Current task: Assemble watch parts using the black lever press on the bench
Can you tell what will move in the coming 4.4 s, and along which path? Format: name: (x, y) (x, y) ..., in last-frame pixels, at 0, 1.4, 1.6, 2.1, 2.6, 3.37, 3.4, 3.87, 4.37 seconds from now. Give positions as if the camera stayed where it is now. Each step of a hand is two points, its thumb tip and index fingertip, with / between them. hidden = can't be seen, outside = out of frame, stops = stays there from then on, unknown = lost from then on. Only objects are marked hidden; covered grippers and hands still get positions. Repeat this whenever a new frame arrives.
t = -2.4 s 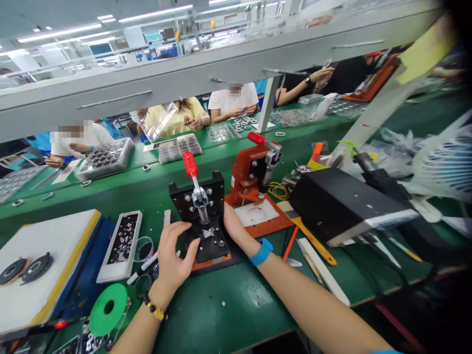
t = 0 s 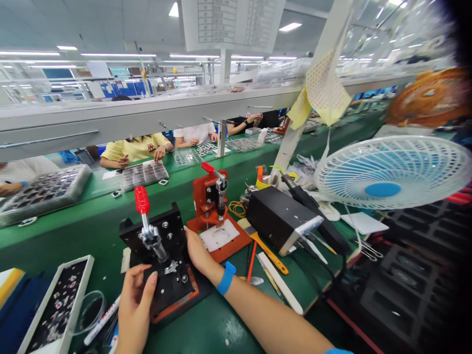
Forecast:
left hand: (209, 277)/(203, 273) (198, 289)/(204, 300) (196, 286)/(201, 304) (199, 286)/(206, 298) (199, 286)/(205, 294) (202, 287)/(209, 292) (203, 287)/(209, 287) (208, 283)/(213, 271) (208, 283)/(214, 274)

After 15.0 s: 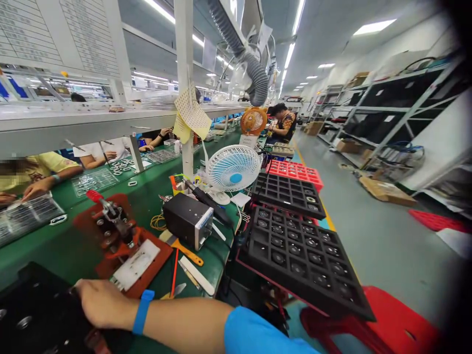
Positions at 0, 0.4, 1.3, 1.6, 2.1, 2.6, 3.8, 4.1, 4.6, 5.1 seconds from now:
right hand: (136, 306)/(130, 305) (141, 279)/(121, 298) (134, 277)/(120, 304) (134, 278)/(121, 305) (136, 278)/(122, 306) (138, 279)/(126, 307) (138, 279)/(123, 303) (137, 305)/(128, 300) (137, 291)/(129, 300) (137, 279)/(123, 304)

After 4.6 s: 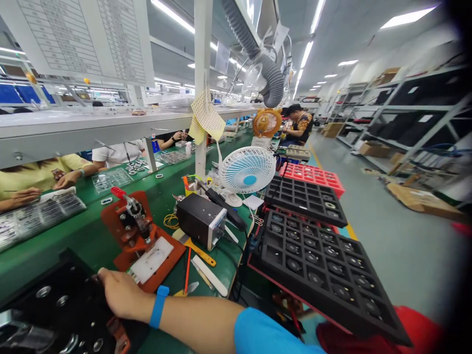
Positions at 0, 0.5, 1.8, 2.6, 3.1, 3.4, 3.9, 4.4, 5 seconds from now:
right hand: (157, 281)/(149, 289) (158, 269)/(145, 292) (163, 269)/(151, 277) (157, 272)/(150, 282) (153, 269)/(142, 293) (151, 271)/(146, 292) (153, 271)/(144, 289) (153, 271)/(147, 284) (152, 271)/(144, 289)

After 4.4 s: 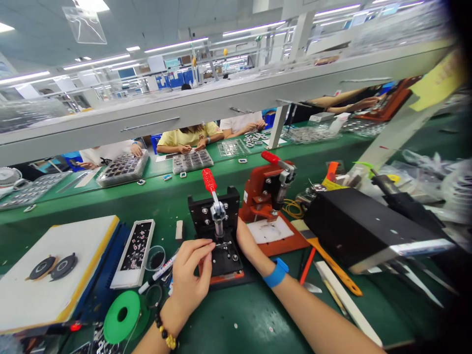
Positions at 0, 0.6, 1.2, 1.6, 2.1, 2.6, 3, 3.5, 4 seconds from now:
small dark-handled screwdriver: (210, 249) (201, 254) (204, 251) (205, 251) (198, 256) (201, 253) (192, 248) (195, 237) (204, 237)
left hand: (262, 256)/(272, 250) (255, 259)/(249, 252) (254, 262)/(255, 261) (257, 260)/(263, 259) (260, 262)/(253, 246) (259, 256)/(264, 239) (259, 253)/(257, 240) (260, 247)/(252, 227) (265, 256)/(258, 239)

